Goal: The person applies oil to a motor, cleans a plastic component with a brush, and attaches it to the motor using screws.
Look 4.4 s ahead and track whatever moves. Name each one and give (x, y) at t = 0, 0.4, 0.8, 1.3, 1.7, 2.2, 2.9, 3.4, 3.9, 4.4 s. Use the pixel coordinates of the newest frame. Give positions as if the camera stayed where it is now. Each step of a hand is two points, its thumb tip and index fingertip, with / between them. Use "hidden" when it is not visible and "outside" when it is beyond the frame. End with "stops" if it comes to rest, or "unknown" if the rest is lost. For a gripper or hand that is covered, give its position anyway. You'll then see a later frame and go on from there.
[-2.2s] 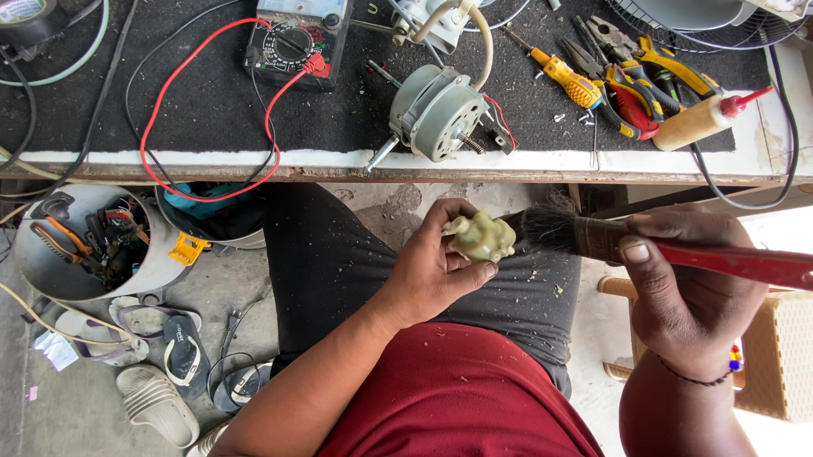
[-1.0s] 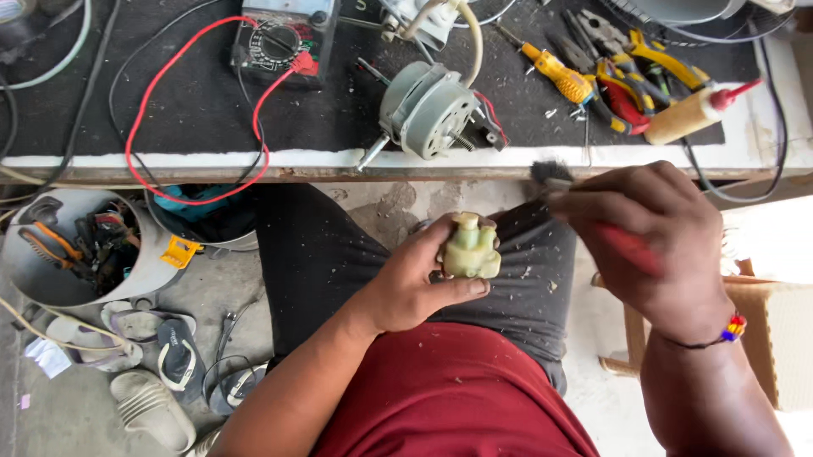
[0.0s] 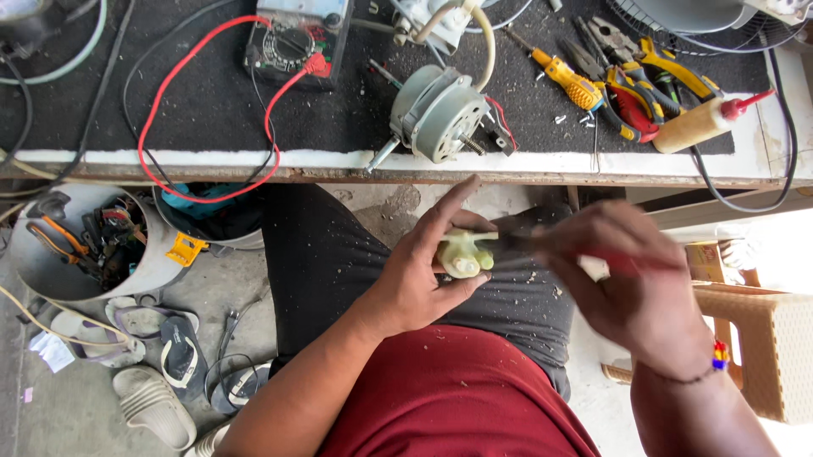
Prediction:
cream plastic gearbox: (464, 254) (469, 256) (463, 254) (456, 233) (475, 229) (482, 221) (454, 204) (463, 209) (471, 232) (455, 225)
red-handled paintbrush: (591, 254) (652, 235) (632, 259) (653, 210) (697, 226) (640, 247) (655, 255) (665, 260) (666, 260) (645, 285)
left hand: (487, 278)/(473, 183) (478, 273)/(474, 180) (478, 277)/(470, 179) (477, 266)/(463, 200) (465, 240)/(481, 198) (464, 223)/(471, 194) (422, 201)/(467, 184) (457, 228)/(449, 202) (493, 272)/(468, 207) (482, 248)/(440, 198)
right hand: (542, 246)/(538, 240) (573, 225)/(583, 216) (567, 264)/(567, 258) (598, 201)/(604, 202) (678, 212)/(703, 209) (587, 230)/(593, 224) (602, 243)/(612, 241) (616, 244)/(633, 238) (615, 245)/(640, 236) (575, 274)/(584, 272)

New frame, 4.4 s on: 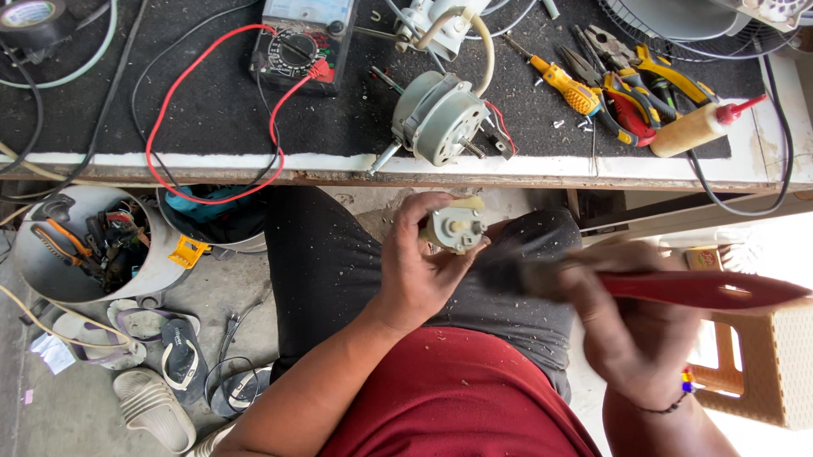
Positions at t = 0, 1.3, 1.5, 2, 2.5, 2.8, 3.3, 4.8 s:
cream plastic gearbox: (456, 226) (445, 212) (435, 208) (426, 219) (425, 228) (422, 226) (473, 237) (525, 92)
red-handled paintbrush: (642, 284) (629, 265) (609, 259) (653, 265) (558, 292) (704, 143) (582, 23) (580, 60)
left hand: (482, 249)/(441, 200) (471, 244)/(444, 169) (444, 232)/(443, 175) (400, 203)/(474, 198) (395, 215)/(467, 224) (404, 215)/(458, 221) (478, 266)/(465, 219) (447, 153)/(424, 71)
right hand: (573, 273)/(582, 272) (582, 257)/(596, 235) (559, 250)/(555, 243) (606, 249)/(613, 238) (501, 300)/(501, 294) (672, 125)/(663, 146) (579, 56)/(591, 2) (619, 89)/(637, 70)

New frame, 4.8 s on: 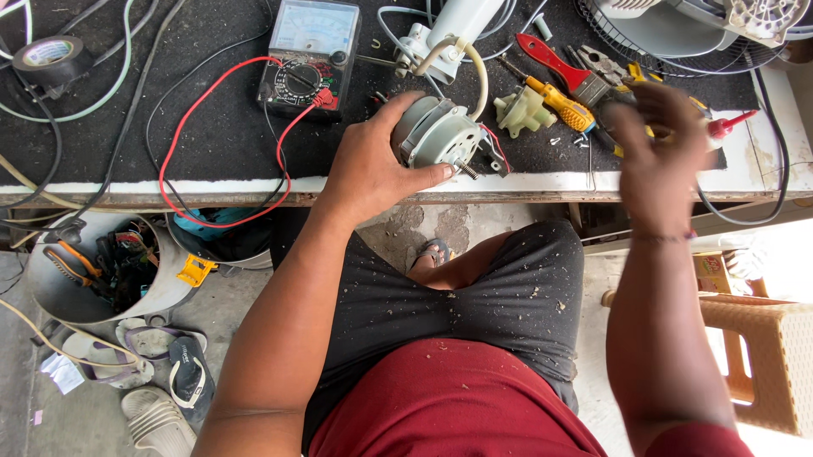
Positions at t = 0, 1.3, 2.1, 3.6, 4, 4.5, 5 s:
grey metal fan motor: (436, 136) (442, 219) (438, 205) (430, 212) stops
oil bottle with red nozzle: (705, 136) (655, 209) (523, 220) (511, 181) (514, 179) (527, 167) (755, 143)
left hand: (447, 174)/(423, 97) (430, 236)/(424, 203) (428, 227)/(411, 206) (408, 229)/(409, 213) (408, 228)/(409, 214) (407, 227)/(408, 212) (418, 231)/(405, 211)
right hand: (611, 108)/(628, 90) (630, 223)/(659, 187) (529, 227)/(548, 189) (515, 162)/(484, 164) (514, 161)/(481, 165) (520, 161)/(509, 142) (760, 145)/(774, 127)

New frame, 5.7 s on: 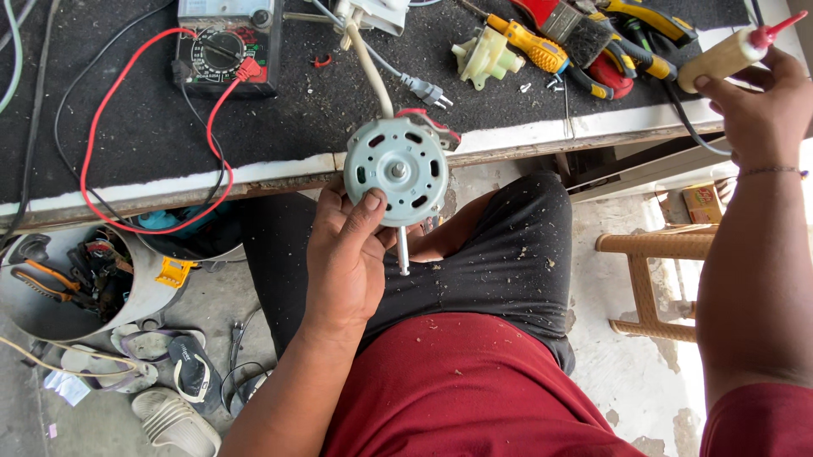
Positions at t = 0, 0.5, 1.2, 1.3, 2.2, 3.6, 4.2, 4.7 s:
cream plastic gearbox: (485, 58) (485, 58) (485, 58) (485, 58) (485, 58) (477, 52) (521, 94) (466, 198)
grey metal fan motor: (396, 171) (383, 111) (386, 120) (385, 118) (401, 164) (417, 193) (429, 191) (429, 192)
left hand: (374, 198)/(367, 174) (358, 143)/(358, 117) (363, 149)/(364, 124) (364, 146)/(364, 121) (378, 180)/(379, 170) (418, 229)/(393, 169) (430, 223)/(407, 168) (421, 209)/(407, 166)
right hand: (699, 79)/(748, 46) (765, 86)/(763, 82) (582, 131)/(595, 89) (534, 151)/(544, 121) (421, 198)/(427, 197) (482, 78)/(485, 20) (514, 127)/(541, 59) (456, 218)/(474, 162)

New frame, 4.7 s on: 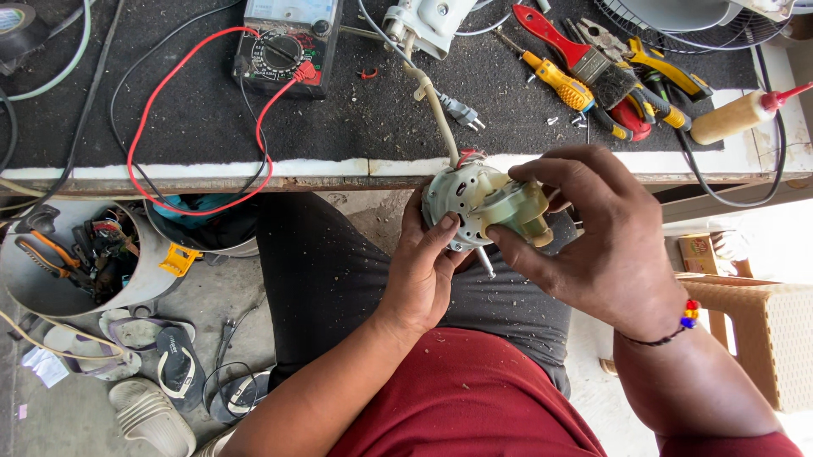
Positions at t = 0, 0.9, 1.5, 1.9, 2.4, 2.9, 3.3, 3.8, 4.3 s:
cream plastic gearbox: (511, 209) (487, 210) (484, 213) (483, 213) (484, 212) (487, 214) (480, 217) stops
right hand: (495, 229)/(518, 178) (481, 232)/(505, 182) (489, 234)/(504, 179) (488, 237)/(503, 177) (491, 236)/(503, 180) (489, 234)/(506, 182) (492, 251)/(500, 180) (488, 244)/(498, 175) (488, 243)/(495, 178)

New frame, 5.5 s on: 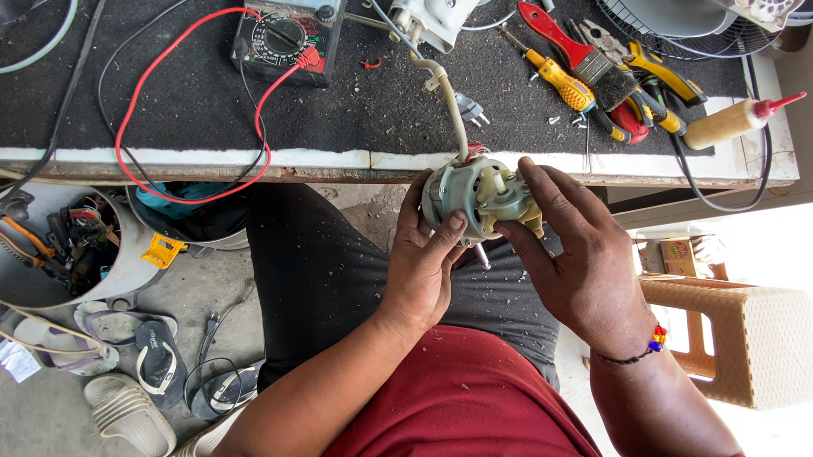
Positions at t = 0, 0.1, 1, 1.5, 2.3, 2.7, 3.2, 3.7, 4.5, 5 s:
cream plastic gearbox: (507, 201) (506, 199) (509, 200) (515, 202) (510, 201) (508, 203) (503, 207) (493, 210) stops
left hand: (461, 216)/(432, 172) (461, 217)/(431, 172) (460, 215)/(431, 172) (463, 214)/(433, 169) (463, 217)/(433, 171) (462, 218)/(431, 172) (451, 208)/(438, 173) (438, 198)/(452, 179) stops
right hand: (505, 226)/(524, 163) (504, 224)/(526, 160) (507, 224)/(526, 158) (509, 226)/(528, 164) (505, 226)/(526, 164) (503, 232)/(519, 168) (522, 218)/(515, 155) (499, 216)/(483, 170) (495, 215)/(484, 170) (497, 226)/(483, 183)

